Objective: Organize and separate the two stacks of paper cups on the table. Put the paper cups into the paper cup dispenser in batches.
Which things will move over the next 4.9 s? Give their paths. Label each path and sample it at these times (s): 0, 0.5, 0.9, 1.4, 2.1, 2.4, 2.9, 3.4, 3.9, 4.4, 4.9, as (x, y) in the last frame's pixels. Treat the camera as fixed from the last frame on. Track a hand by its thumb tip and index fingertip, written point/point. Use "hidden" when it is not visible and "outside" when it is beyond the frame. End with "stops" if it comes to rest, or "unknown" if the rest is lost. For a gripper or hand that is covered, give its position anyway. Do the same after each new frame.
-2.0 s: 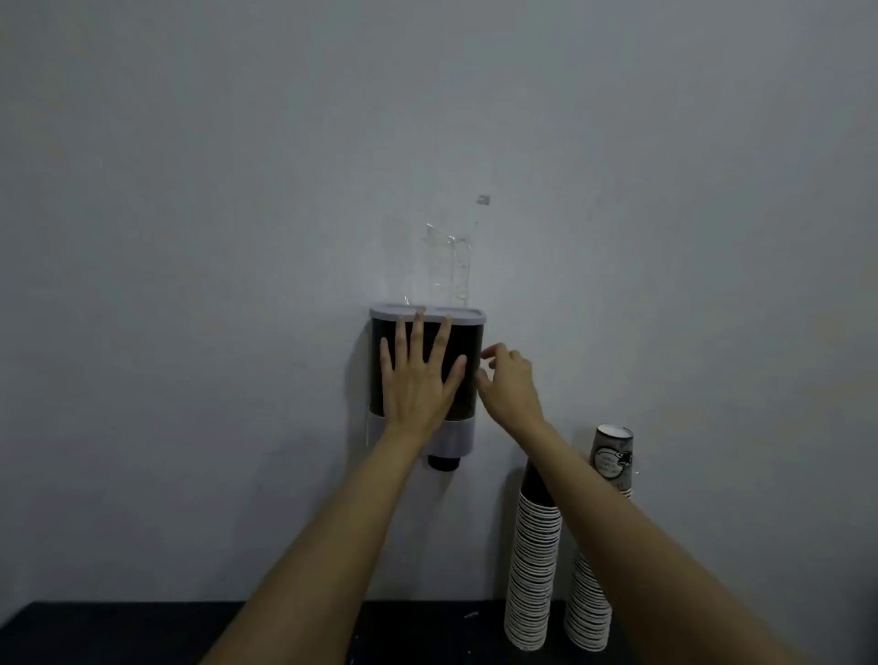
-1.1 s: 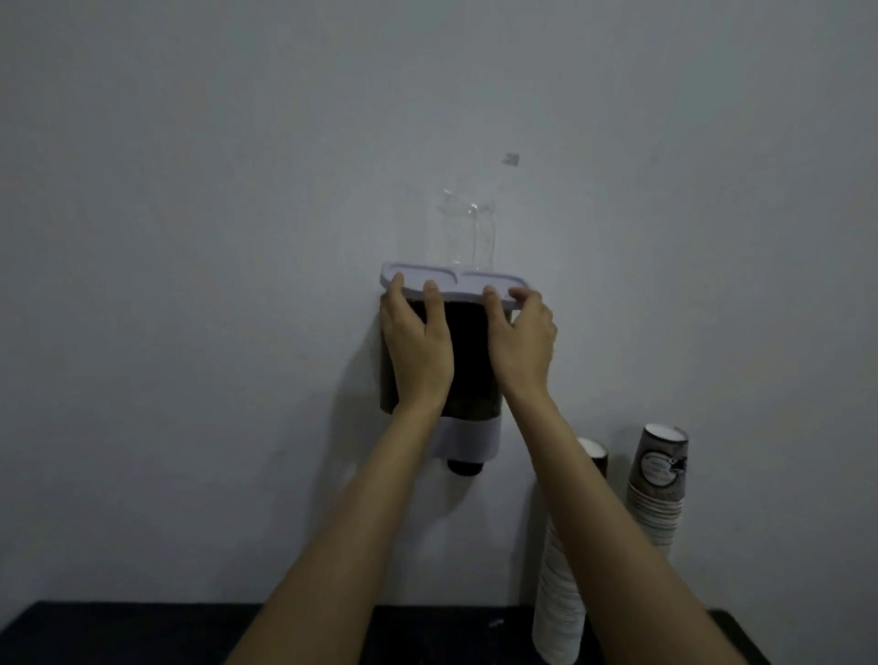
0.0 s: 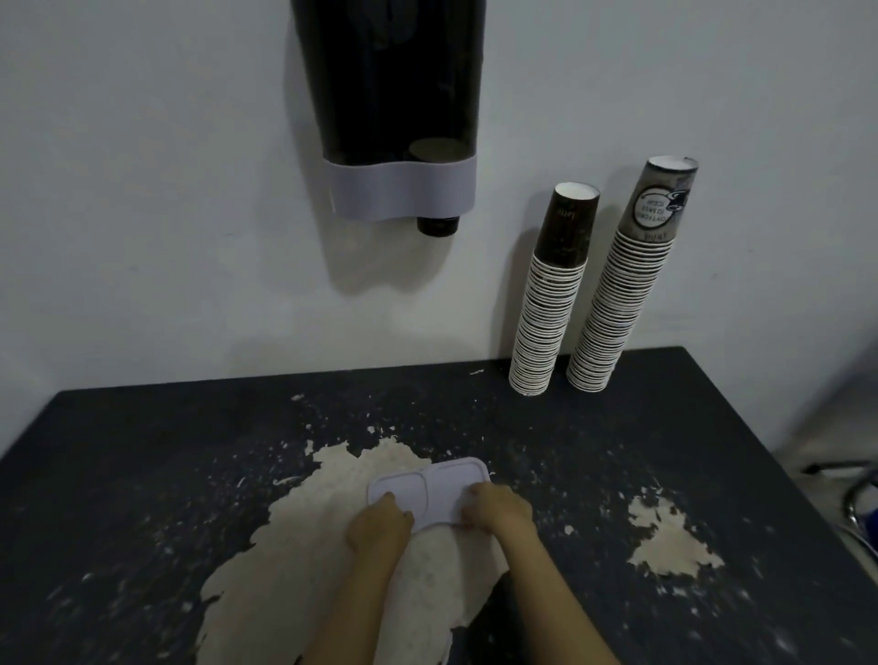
lavender dispenser lid: (428, 492) (460, 491) (460, 491) (460, 491) hidden hidden hidden hidden hidden hidden hidden
tall stack of dark brown paper cups: (551, 292) (561, 265) (569, 266) (707, 329) (695, 322) (648, 295) (643, 290) (641, 299) stops
tall stack of mixed grey and brown paper cups: (627, 278) (627, 278) (627, 278) (627, 278) (603, 274) (542, 276) (560, 278) (557, 299) (558, 301) (553, 295) (553, 295)
small bunch of grey cups with round logo: (658, 200) (658, 200) (658, 200) (658, 200) (625, 204) (546, 207) (574, 208) (576, 213) (604, 144) (598, 119) outside
left hand: (406, 503)/(388, 490) (503, 353)/(481, 328) (506, 330)/(490, 299) (595, 312)/(548, 270) (620, 295)/(580, 256) (564, 298)/(520, 262) (584, 295)/(537, 256) (580, 299)/(545, 256) (589, 303)/(521, 249) (557, 87)/(515, 48) (363, 67)/(383, 84)
right hand: (468, 502)/(472, 492) (511, 336)/(571, 320) (525, 334)/(567, 310) (628, 378)/(695, 363) (627, 362)/(685, 345) (604, 331)/(654, 313) (591, 334)/(615, 338) (537, 253)/(592, 200) (558, 191)/(606, 155) (600, 194)/(640, 108) outside

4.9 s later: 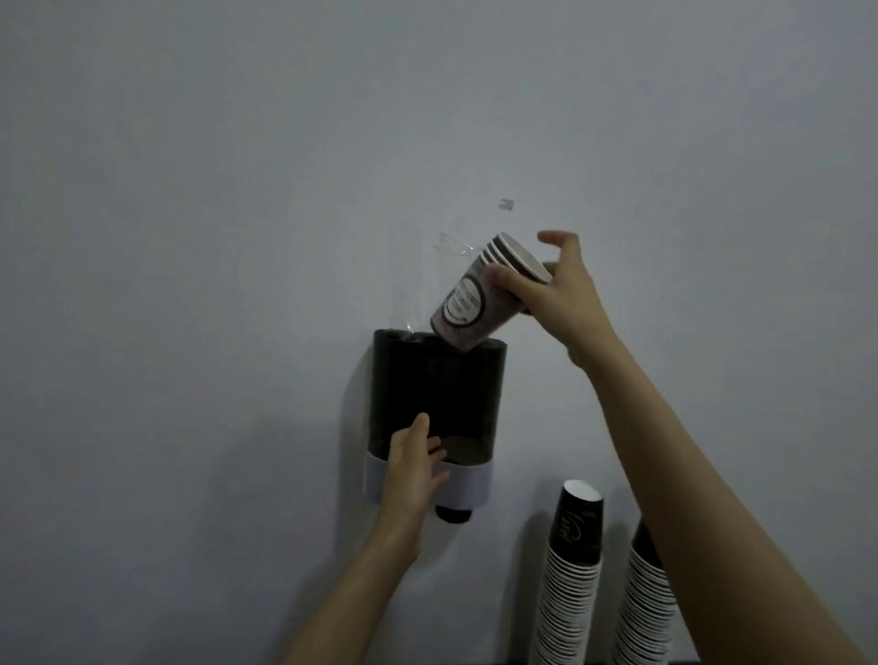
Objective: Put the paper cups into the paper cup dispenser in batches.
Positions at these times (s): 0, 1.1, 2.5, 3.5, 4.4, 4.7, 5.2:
tall stack of mixed grey and brown paper cups: (569, 579) (569, 579) (565, 590) (542, 595) stops
small bunch of grey cups with round logo: (483, 293) (394, 478) (391, 489) (397, 481) (390, 499) stops
small bunch of dark brown cups: (578, 521) (578, 521) (607, 432) (403, 350) (400, 400) (396, 408) (396, 444)
small bunch of dark brown cups: hidden hidden (574, 525) (548, 531) stops
left hand: (423, 414)/(429, 414) (374, 480)/(383, 483) (549, 538)/(523, 488) (380, 499)/(380, 499) (402, 507)/(397, 505) (399, 502)/(363, 485) (404, 515)/(397, 509)
right hand: (488, 265)/(532, 237) (387, 326)/(405, 341) (577, 473)/(617, 445) (384, 326)/(403, 314) (367, 345)/(386, 360) (375, 353)/(397, 370) (375, 355)/(384, 350)

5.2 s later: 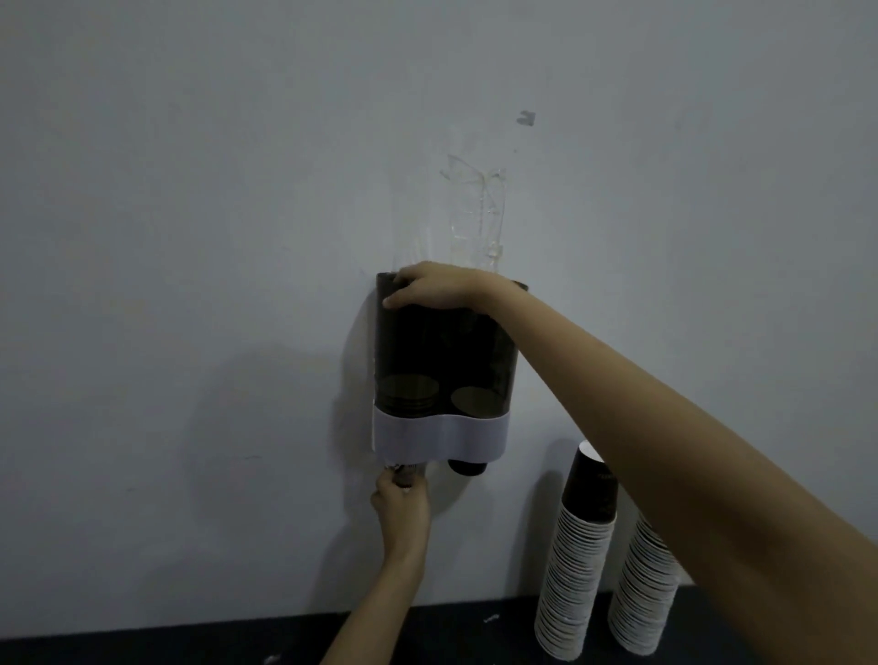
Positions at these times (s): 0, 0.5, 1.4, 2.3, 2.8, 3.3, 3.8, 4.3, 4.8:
tall stack of mixed grey and brown paper cups: (576, 553) (587, 546) (584, 545) (584, 545) (584, 545) (584, 545) (581, 583) (580, 562) (580, 562)
small bunch of dark brown cups: (590, 483) (596, 486) (631, 407) (427, 265) (410, 382) stops
small bunch of dark brown cups: hidden hidden (590, 500) (590, 500) (590, 500) (590, 500) (592, 495) (612, 432) (523, 344)
left hand: (422, 474)/(413, 467) (579, 554)/(529, 511) (565, 447)/(529, 406) (419, 481)/(420, 464) (412, 488)/(415, 466) (523, 563)/(509, 549) (586, 565)/(565, 530) (564, 442)/(529, 409) (456, 377)/(498, 379)
right hand: (384, 304)/(392, 299) (576, 522)/(641, 480) (610, 464)/(641, 421) (407, 243)/(448, 212) (402, 273)/(412, 271) (582, 510)/(650, 481) (558, 524)/(594, 503) (602, 490)/(630, 447) (550, 322)/(576, 287)

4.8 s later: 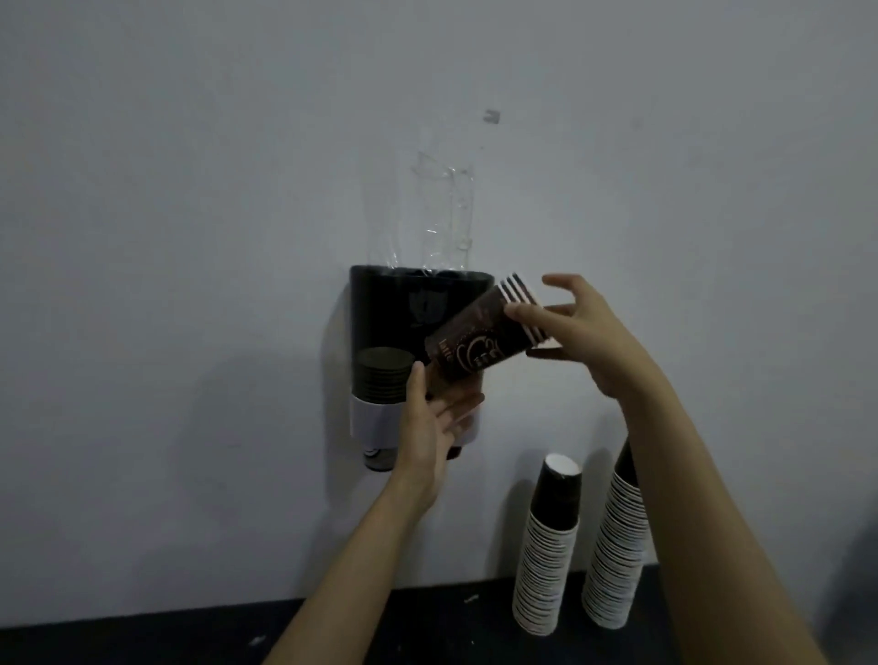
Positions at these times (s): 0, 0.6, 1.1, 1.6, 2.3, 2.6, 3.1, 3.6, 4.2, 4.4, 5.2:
tall stack of mixed grey and brown paper cups: (547, 546) (547, 546) (547, 546) (547, 546) (547, 549) (541, 541) (541, 541) (541, 541) (541, 541) (541, 541) (545, 572)
small bunch of dark brown cups: (483, 329) (383, 272) (384, 346) (384, 346) (384, 346) (384, 346) (384, 346) (384, 346) hidden hidden hidden
small bunch of dark brown cups: (557, 492) (557, 492) (557, 492) (557, 492) (575, 442) (547, 447) (481, 253) (389, 213) (385, 327) stops
small bunch of dark brown cups: hidden hidden hidden hidden (550, 519) (549, 506) (549, 506) (549, 506) (549, 506) (549, 506) (560, 483)
left hand: (420, 361)/(460, 362) (340, 440)/(362, 454) (350, 446)/(372, 456) (493, 548)/(469, 524) (547, 547)/(504, 506) (500, 429)/(493, 405) (371, 417)/(393, 409) (332, 472)/(346, 476) (386, 467)/(391, 473) (457, 526)/(468, 533) (555, 565)/(527, 536)
right hand: (504, 307)/(532, 275) (366, 251)/(387, 237) (383, 268)/(383, 268) (521, 531)/(594, 486) (540, 476)/(570, 449) (564, 502)/(570, 441) (491, 244)/(532, 198) (372, 183)/(409, 160) (457, 249)/(465, 245) (565, 401)/(581, 391) (528, 517)/(558, 491)

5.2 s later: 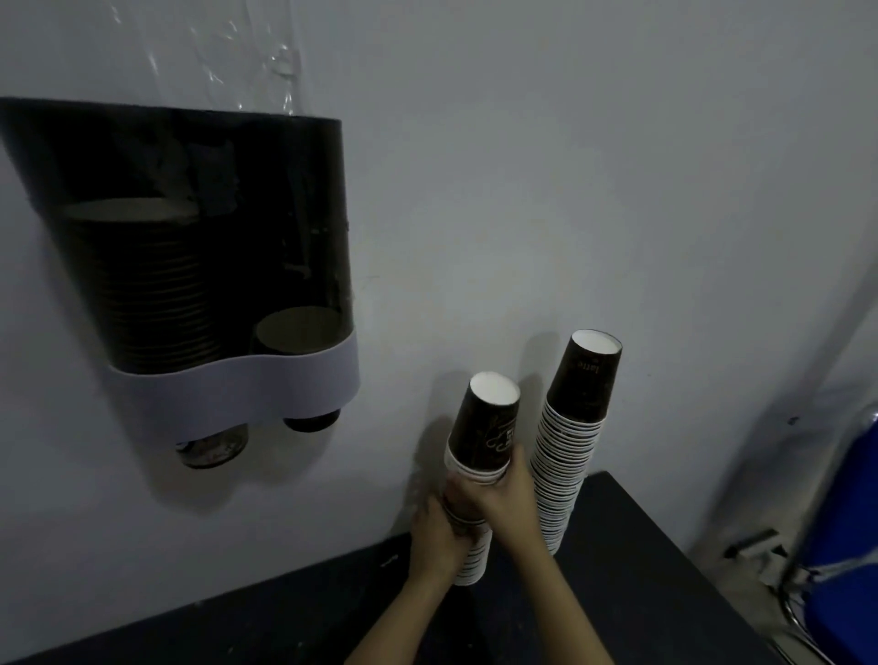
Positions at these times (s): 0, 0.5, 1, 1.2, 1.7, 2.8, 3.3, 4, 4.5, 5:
tall stack of mixed grey and brown paper cups: (471, 535) (448, 539) (448, 539) (448, 539) (448, 539) (470, 536) (451, 532) stops
small bunch of dark brown cups: (484, 429) (426, 400) outside outside (111, 180) (111, 180) (111, 180) (111, 180) hidden hidden
small bunch of grey printed cups: hidden (469, 482) (469, 482) (469, 482) (469, 482) (475, 478) (487, 390) outside (102, 129) (102, 129)
left hand: (483, 520)/(451, 487) (326, 378)/(352, 353) (111, 470)/(178, 461) (99, 476)/(164, 478) (184, 474)/(220, 474) (470, 526)/(454, 492) (403, 422)/(381, 390) (101, 368)/(167, 378) (117, 422)/(189, 418) (254, 456)/(290, 453)
right hand: (446, 477)/(483, 437) (447, 471)/(471, 376) outside outside outside (442, 511)/(477, 477) (468, 459)/(497, 388) outside outside/(37, 9) outside

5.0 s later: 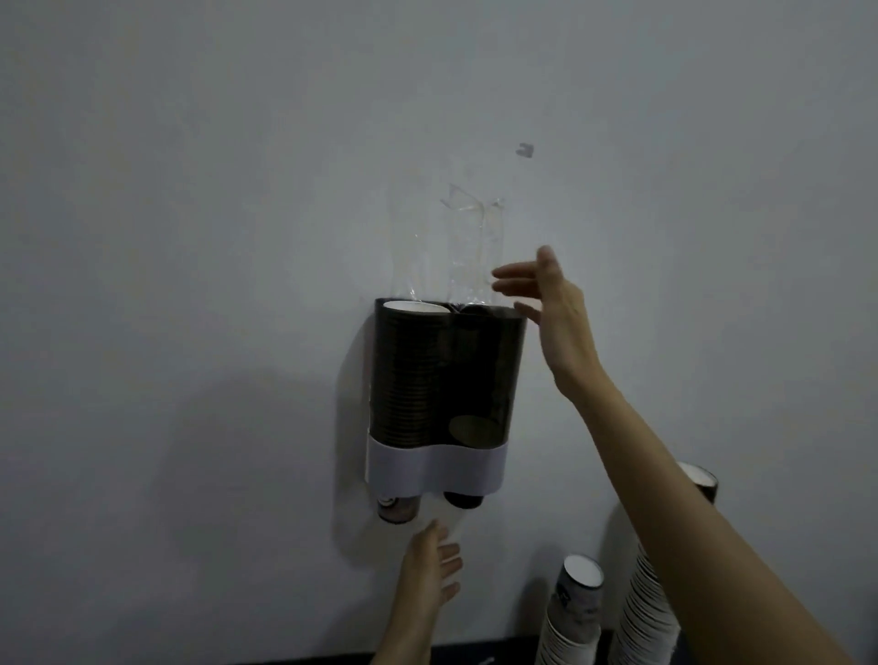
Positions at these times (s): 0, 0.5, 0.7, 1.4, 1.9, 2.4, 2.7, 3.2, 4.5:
tall stack of mixed grey and brown paper cups: (572, 614) (572, 614) (576, 628) (575, 658) (584, 645) stops
small bunch of grey printed cups: (578, 596) (578, 596) (579, 600) (602, 552) (590, 513) (506, 264) (484, 321) (484, 360) (477, 380)
left hand: (439, 519)/(453, 525) outside/(507, 647) outside/(513, 611) outside/(532, 619) (528, 482)/(533, 474) (439, 497)/(468, 507) (441, 494)/(473, 510) (436, 500)/(470, 512) (475, 508)/(480, 499)
right hand: (542, 249)/(492, 278) (575, 655)/(611, 618) (547, 655)/(599, 612) (563, 591)/(596, 570) (595, 544)/(620, 488) (495, 241)/(537, 211) (452, 301)/(490, 285) (450, 302)/(470, 306) (430, 303)/(474, 309)

